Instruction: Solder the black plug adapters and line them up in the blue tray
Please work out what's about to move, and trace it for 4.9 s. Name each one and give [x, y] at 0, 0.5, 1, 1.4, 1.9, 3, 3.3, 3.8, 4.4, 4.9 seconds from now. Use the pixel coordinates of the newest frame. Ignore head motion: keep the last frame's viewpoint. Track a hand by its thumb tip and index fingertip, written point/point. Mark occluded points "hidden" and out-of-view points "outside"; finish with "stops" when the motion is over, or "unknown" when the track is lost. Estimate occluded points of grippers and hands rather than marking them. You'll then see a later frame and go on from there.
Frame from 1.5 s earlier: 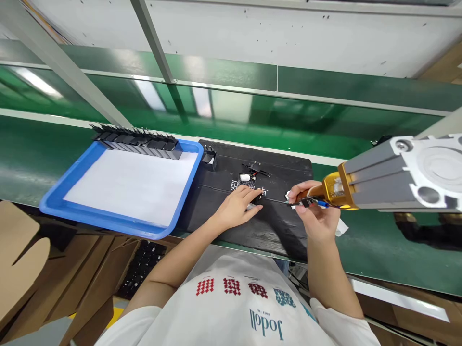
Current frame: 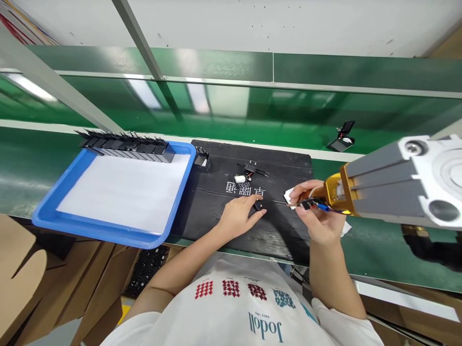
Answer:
soldering iron with silver pneumatic cylinder: [401, 183] [401, 186] [382, 185] [370, 184] [346, 185] [331, 177] [326, 176] [351, 175] [375, 162] [373, 140]
open black plug adapter with white insert: [342, 139] [342, 139] [342, 139] [342, 139] [342, 139] [342, 139] [342, 139] [342, 139] [342, 139] [218, 121]
left hand: [263, 209]/[261, 199] [262, 211]/[263, 197] [261, 211]/[258, 200] [259, 211]/[258, 200] [256, 210]/[260, 199] [263, 210]/[264, 202] [263, 209]/[264, 201] [259, 209]/[260, 199] [245, 186]/[241, 163] [236, 139]/[218, 120]

